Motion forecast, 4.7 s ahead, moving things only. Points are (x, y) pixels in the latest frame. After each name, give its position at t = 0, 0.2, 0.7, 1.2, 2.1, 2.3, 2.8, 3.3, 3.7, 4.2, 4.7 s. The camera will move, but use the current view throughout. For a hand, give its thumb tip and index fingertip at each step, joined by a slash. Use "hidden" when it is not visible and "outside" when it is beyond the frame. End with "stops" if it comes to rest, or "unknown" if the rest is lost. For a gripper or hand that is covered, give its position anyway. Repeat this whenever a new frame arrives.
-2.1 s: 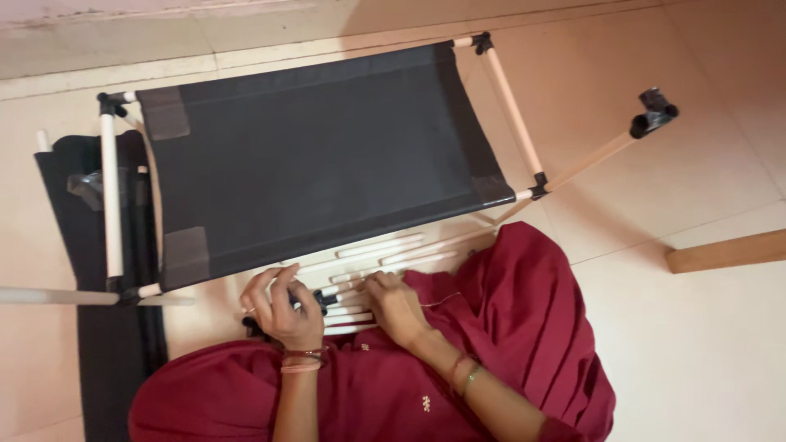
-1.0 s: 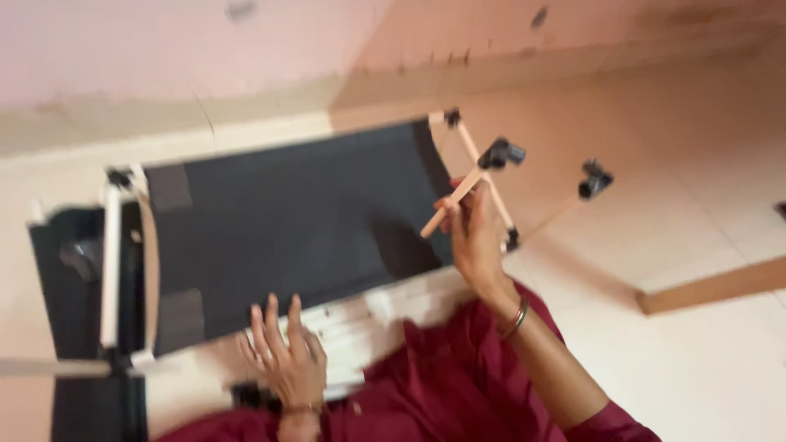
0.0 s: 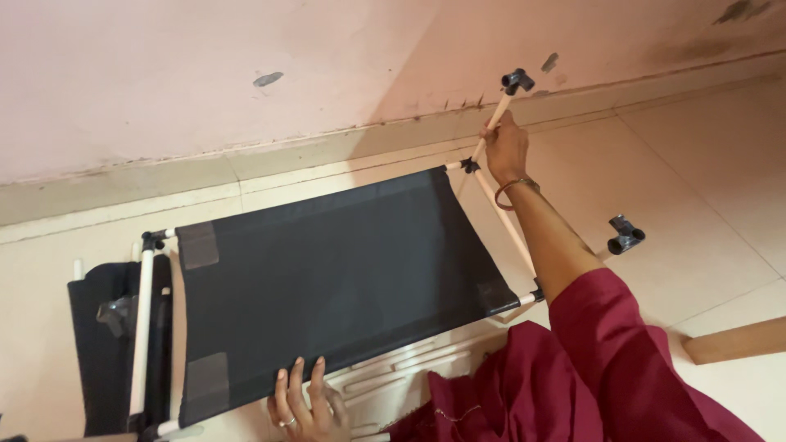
white rod with black corner connector: (496, 118) (494, 114) (490, 110) (488, 113) (487, 114) (487, 114) (498, 115) (492, 127) (489, 126) (476, 140) (476, 140)
right hand: (485, 128)/(491, 124) (485, 127)/(488, 120) (478, 123)/(487, 118) (476, 124)/(485, 118) (477, 129)/(483, 121) (476, 127)/(484, 121) (482, 143)/(492, 141) (503, 102)/(523, 68) (516, 103)/(503, 71) (477, 139)/(473, 102) (412, 377)/(408, 376)

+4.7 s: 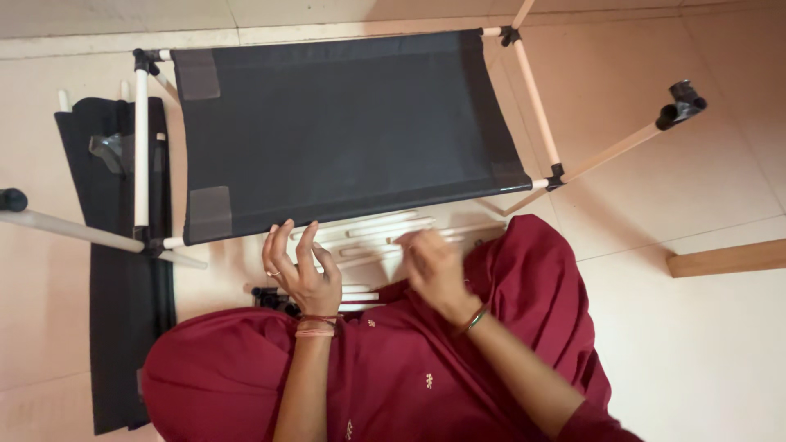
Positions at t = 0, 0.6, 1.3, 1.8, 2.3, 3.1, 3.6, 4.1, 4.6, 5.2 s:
white rod with black corner connector: hidden hidden (345, 277) (349, 272) (355, 275) (191, 133) (86, 6) (102, 5) stops
left hand: (313, 247)/(313, 226) (317, 251)/(322, 238) (287, 250)/(289, 236) (279, 246)/(275, 235) (365, 275)/(356, 263) (199, 141)/(191, 122) (100, 8)/outside (114, 9)/(106, 2) (114, 14)/(109, 5) (115, 21)/(110, 12)
right hand: (409, 249)/(406, 246) (341, 302)/(336, 291) (356, 291)/(364, 281) (371, 285)/(371, 277) (375, 293)/(372, 284) (336, 240)/(346, 210) (369, 238)/(356, 223) (367, 237)/(354, 220) (368, 233)/(354, 216) (366, 230)/(355, 214)

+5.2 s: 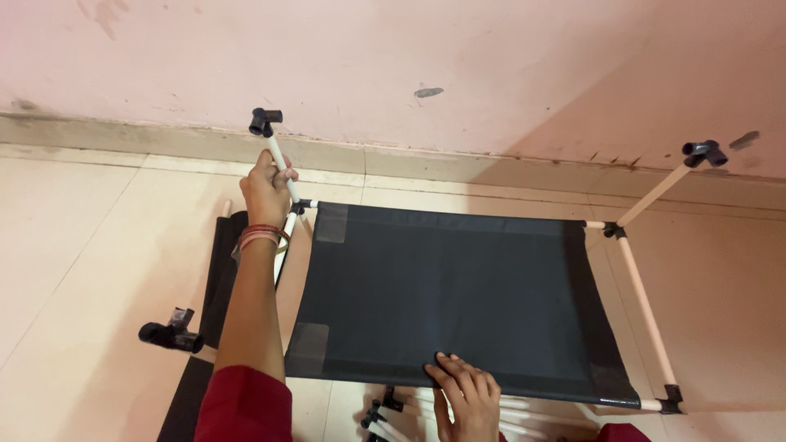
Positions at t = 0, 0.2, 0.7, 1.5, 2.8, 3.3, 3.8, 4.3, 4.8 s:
left hand: (285, 170)/(284, 165) (282, 168)/(285, 164) (289, 165)/(281, 155) (285, 109)/(294, 105) (361, 371)/(358, 355) (401, 418)/(404, 406) (403, 423)/(406, 409) (403, 421)/(405, 408) (411, 422)/(417, 413)
right hand: (440, 386)/(432, 367) (439, 389)/(432, 369) (438, 393)/(428, 372) (440, 388)/(430, 368) (445, 394)/(436, 368) outside/(500, 425) (469, 391)/(466, 367) (480, 409)/(474, 382) outside

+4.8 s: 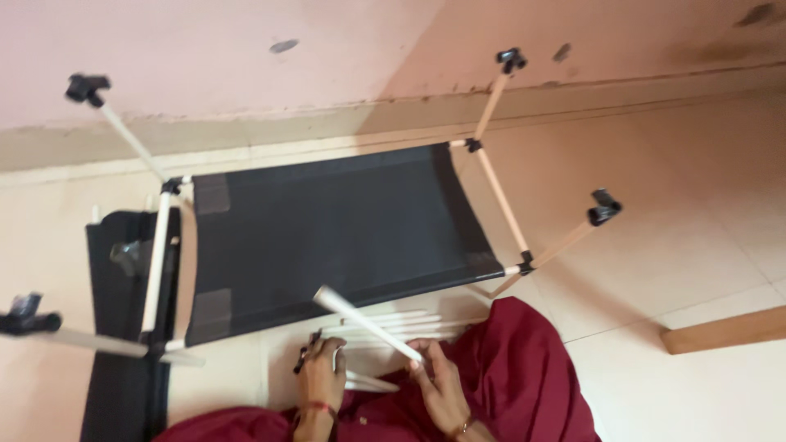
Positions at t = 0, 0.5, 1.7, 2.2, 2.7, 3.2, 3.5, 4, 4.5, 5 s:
plain white rod: (371, 325) (614, 142) (552, 115) (553, 115) (552, 116) (554, 126) stops
left hand: (339, 352)/(342, 343) (406, 317)/(405, 311) (501, 61)/(498, 64) (503, 56)/(511, 54) (501, 59)/(509, 56) (503, 70)/(507, 53) (547, 153)/(523, 134) (610, 212)/(599, 211) (602, 205)/(594, 211) (603, 202)/(593, 210)
right hand: (413, 361)/(410, 350) (618, 240)/(614, 219) (577, 162)/(562, 161) (576, 159)/(556, 157) (573, 152)/(549, 151) (565, 152)/(543, 151) (570, 149)/(543, 150) (565, 138)/(540, 140) stops

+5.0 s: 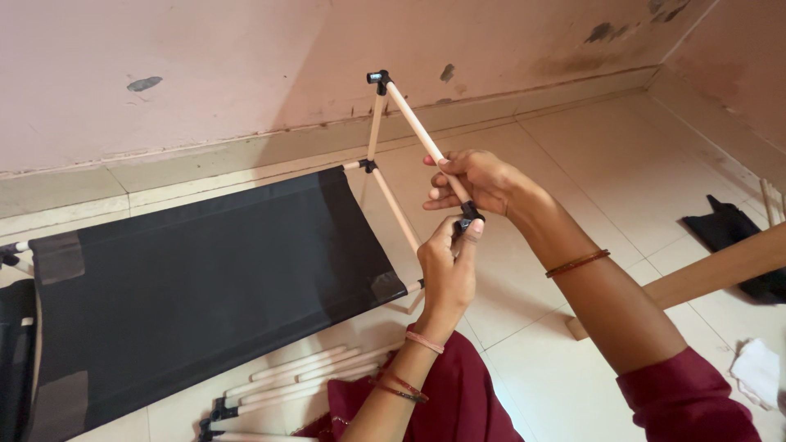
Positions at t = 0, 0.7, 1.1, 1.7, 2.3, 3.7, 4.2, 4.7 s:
left hand: (480, 221)/(476, 228) (479, 213)/(475, 211) (471, 216)/(449, 194) (474, 200)/(477, 207) (472, 198)/(473, 217) (160, 420)/(166, 408) (198, 423)/(205, 409) (200, 425)/(206, 409)
right hand: (445, 162)/(426, 164) (446, 165)/(431, 168) (432, 103)/(443, 92) (371, 90)/(371, 89) (368, 92)/(373, 94) (284, 354)/(282, 344) (329, 376)/(309, 359) (335, 366)/(323, 353)

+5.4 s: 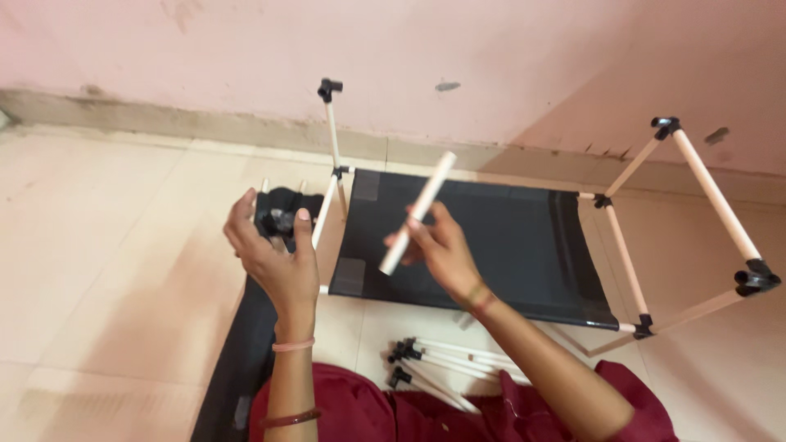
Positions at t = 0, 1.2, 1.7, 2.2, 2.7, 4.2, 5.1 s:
plain white rod: (418, 212) (315, 156) (327, 145) (272, 174) (259, 194) (270, 184) (266, 195)
left hand: (300, 208)/(251, 193) (286, 210)/(295, 192) (286, 213)/(292, 191) (290, 225)/(297, 212) (294, 227)/(305, 219) (300, 228)/(310, 237) (295, 230)/(292, 210)
right hand: (414, 220)/(409, 212) (310, 152)/(311, 164) (321, 159)/(318, 156) (250, 214)/(295, 202) (278, 225)/(294, 214) (266, 236)/(257, 200) (264, 225)/(281, 220)

